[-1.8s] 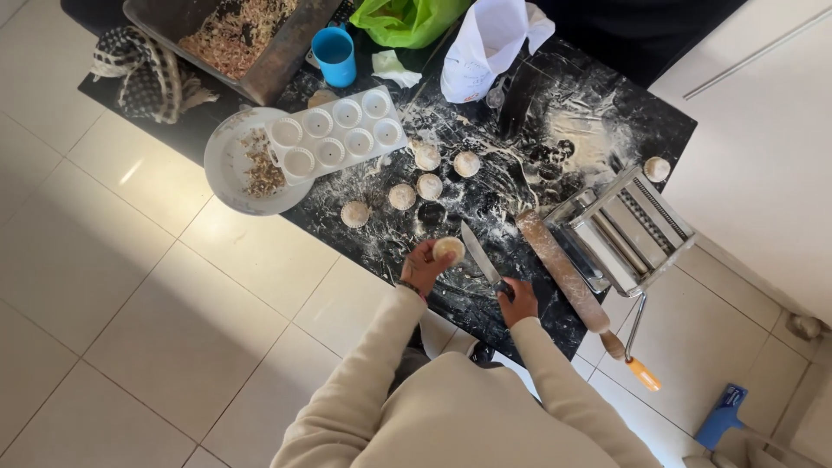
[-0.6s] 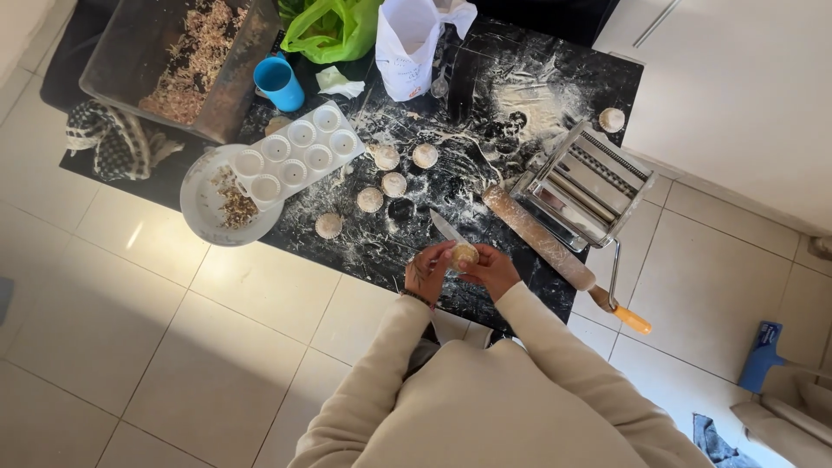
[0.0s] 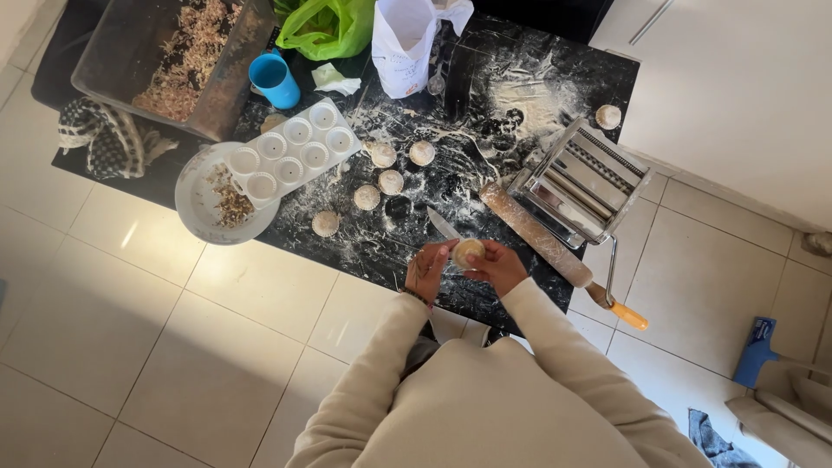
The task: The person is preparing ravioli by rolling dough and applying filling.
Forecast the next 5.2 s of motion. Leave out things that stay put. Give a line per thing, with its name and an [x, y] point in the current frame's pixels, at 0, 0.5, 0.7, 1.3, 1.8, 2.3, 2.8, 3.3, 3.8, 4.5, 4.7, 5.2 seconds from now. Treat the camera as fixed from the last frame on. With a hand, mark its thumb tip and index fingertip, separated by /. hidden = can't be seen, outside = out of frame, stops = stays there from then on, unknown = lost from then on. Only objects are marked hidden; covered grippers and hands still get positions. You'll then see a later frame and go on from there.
round raviolo: [468, 252] [483, 244] [483, 243] [467, 253] [452, 266] [478, 275] [643, 293] [751, 323] [754, 234] [611, 144] [591, 149] [595, 142]
left hand: [442, 247]/[454, 242] [461, 261]/[462, 246] [460, 259]/[467, 252] [454, 260]/[455, 256] [436, 266]/[435, 258] [460, 276]/[457, 266] [566, 301]/[562, 288] [689, 314]/[683, 300] [711, 228]/[699, 214] [637, 194]/[620, 190] [645, 187]/[626, 186] [656, 181]/[635, 181]
right hand: [471, 256]/[468, 246] [487, 241]/[483, 238] [486, 243]/[486, 237] [469, 256]/[467, 247] [449, 271]/[450, 265] [475, 279]/[476, 271] [639, 297]/[630, 284] [745, 325]/[733, 311] [753, 233]/[739, 229] [608, 145]/[598, 144] [585, 149]/[580, 151] [592, 126]/[588, 136]

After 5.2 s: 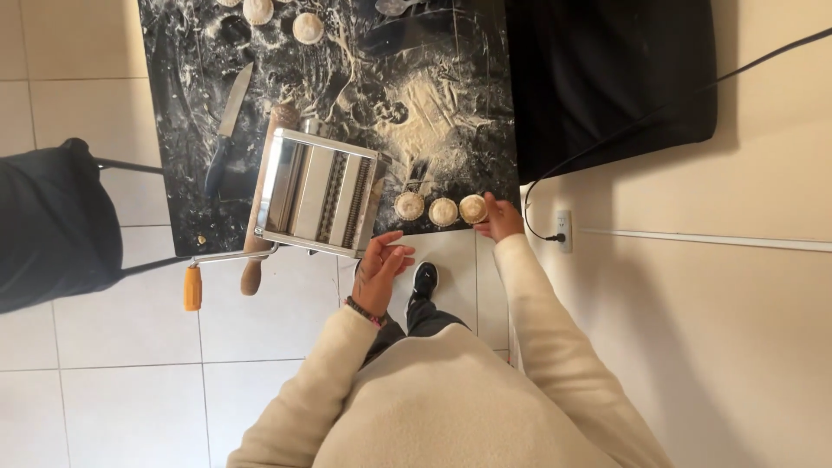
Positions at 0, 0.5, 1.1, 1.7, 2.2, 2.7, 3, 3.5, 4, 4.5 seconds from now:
kitchen knife with dark blue handle: [226, 130] [226, 130] [226, 130] [226, 130] [226, 130] [297, 101] [316, 107] [293, 59] [284, 48] [277, 54]
round raviolo: [474, 208] [489, 148] stops
left hand: [398, 250]/[400, 235] [386, 273]/[386, 254] [144, 300]/[147, 277] [33, 274]/[42, 256] [9, 143]/[26, 132] [139, 26]/[151, 13] [197, 16]/outside outside outside [276, 5]/outside
right hand: [487, 194]/[487, 203] [508, 215]/[503, 215] [265, 214]/[275, 203] [99, 170]/[117, 157] [125, 34]/[169, 26] [277, 131]/[302, 126] [291, 127]/[312, 125] [276, 69]/[297, 60] [269, 53]/[293, 49] [259, 59]/[283, 56]

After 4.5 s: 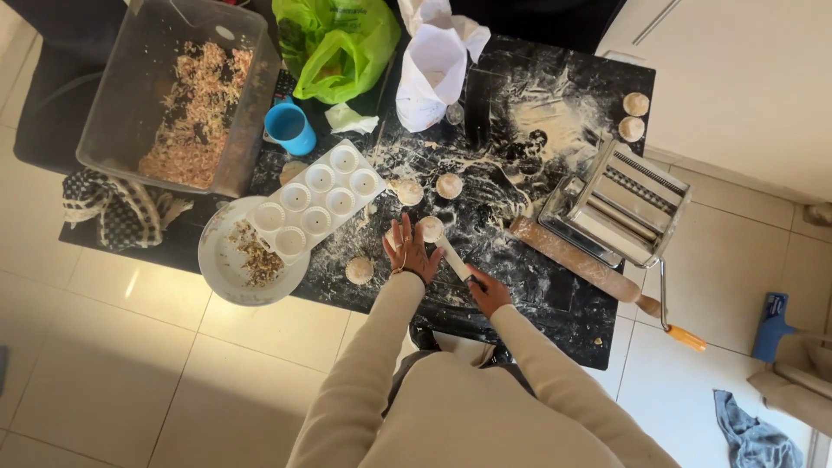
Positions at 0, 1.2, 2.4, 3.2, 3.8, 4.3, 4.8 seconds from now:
kitchen knife with dark blue handle: [462, 270] [503, 277] [533, 331] stops
round raviolo: [430, 229] [453, 250] [487, 269] [525, 277] [688, 329] [795, 346] [773, 247]
left hand: [441, 250]/[415, 223] [457, 250]/[453, 247] [478, 281]/[473, 254] [492, 298]/[483, 274] [617, 339]/[607, 319] [736, 334]/[718, 313] [759, 256]/[739, 239]
right hand: [471, 283]/[469, 264] [510, 297]/[510, 273] [493, 264]/[486, 254] [526, 277]/[527, 265] [685, 328]/[676, 313] [789, 345]/[779, 330] [771, 247]/[759, 237]

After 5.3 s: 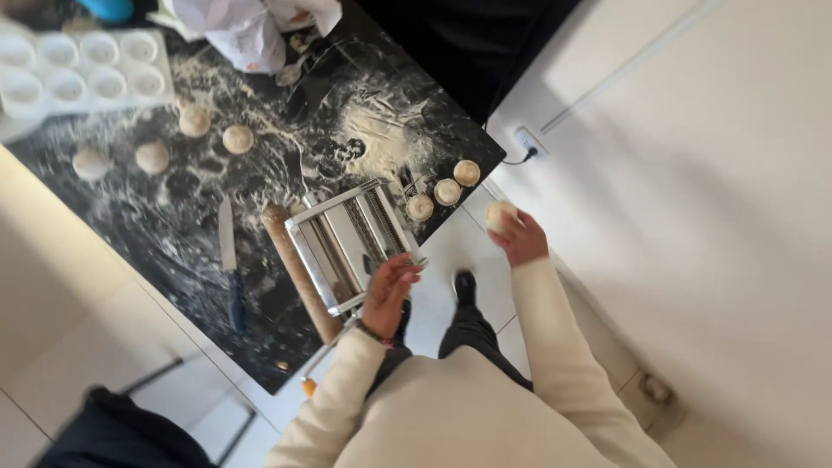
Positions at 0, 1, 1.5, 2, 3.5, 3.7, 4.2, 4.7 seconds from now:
kitchen knife with dark blue handle: [230, 265] [230, 265] [230, 265] [230, 265] [277, 184] [267, 176] [257, 165] [249, 165]
round raviolo: [501, 216] [481, 145] stops
round raviolo: [152, 157] [152, 157] [152, 157] [152, 157] [152, 157] [152, 157] [152, 157] [185, 85]
left hand: [411, 278]/[412, 260] [432, 254]/[421, 239] [411, 284]/[398, 265] [214, 464]/[206, 437] [76, 232]/[94, 216] [103, 182]/[114, 169] [240, 140]/[240, 110] [234, 139]/[234, 103]
right hand: [507, 215]/[507, 209] [492, 167]/[496, 169] [499, 164]/[500, 157] [275, 295]/[278, 276] [262, 204]/[272, 186] [246, 193]/[253, 175] [230, 178]/[237, 158] [212, 174]/[223, 153]

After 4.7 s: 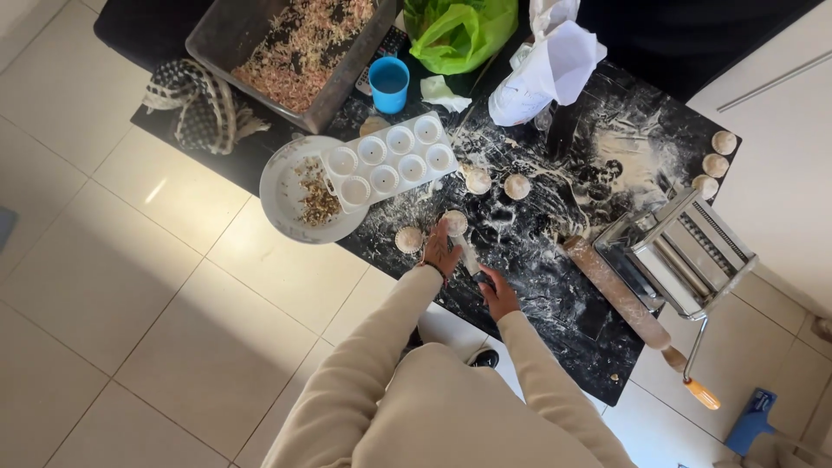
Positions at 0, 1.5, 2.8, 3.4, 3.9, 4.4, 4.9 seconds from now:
kitchen knife with dark blue handle: [472, 264] [547, 340] stops
round raviolo: [454, 224] [481, 275] [562, 307] [609, 392] [614, 415] [699, 437] outside
left hand: [461, 248]/[446, 218] [480, 287]/[477, 259] [514, 312]/[515, 293] [537, 353]/[538, 345] [545, 359]/[545, 356] [622, 380]/[619, 372] [712, 365]/[709, 356]
right hand: [479, 285]/[479, 264] [487, 269]/[476, 261] [540, 289]/[534, 279] [584, 367]/[570, 353] [594, 393]/[579, 377] [654, 401]/[639, 385] [768, 386]/[748, 370]

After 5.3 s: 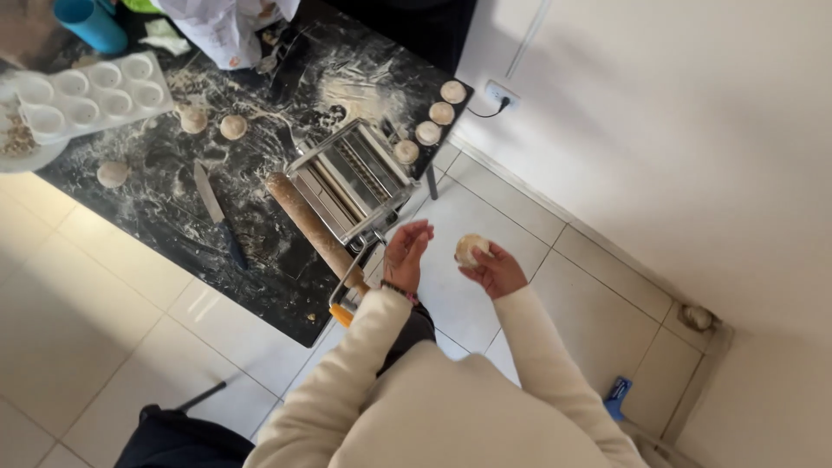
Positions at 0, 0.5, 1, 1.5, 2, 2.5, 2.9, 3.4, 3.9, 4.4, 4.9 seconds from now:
kitchen knife with dark blue handle: [217, 216] [217, 216] [217, 216] [217, 216] [217, 216] [217, 216] [217, 216] [243, 192] [222, 184] [172, 173] [153, 164]
round raviolo: [472, 251] [405, 168] [383, 162] [384, 130] stops
left hand: [425, 239]/[426, 228] [344, 216]/[343, 207] [330, 228]/[325, 222] [348, 226]/[339, 220] [335, 248]/[327, 241] [249, 382]/[244, 367] [189, 440]/[188, 423] [102, 404]/[107, 389] [91, 247]/[98, 235] [130, 168]/[114, 145] [160, 168]/[160, 140]
right hand: [475, 248]/[470, 239] [410, 171]/[409, 166] [380, 178]/[381, 170] [378, 146]/[384, 144] [377, 121]/[378, 111] [259, 227]/[257, 215] [236, 247]/[240, 233] [253, 219]/[265, 204] [239, 204]/[249, 179] [200, 193]/[188, 165] [172, 190]/[175, 165]

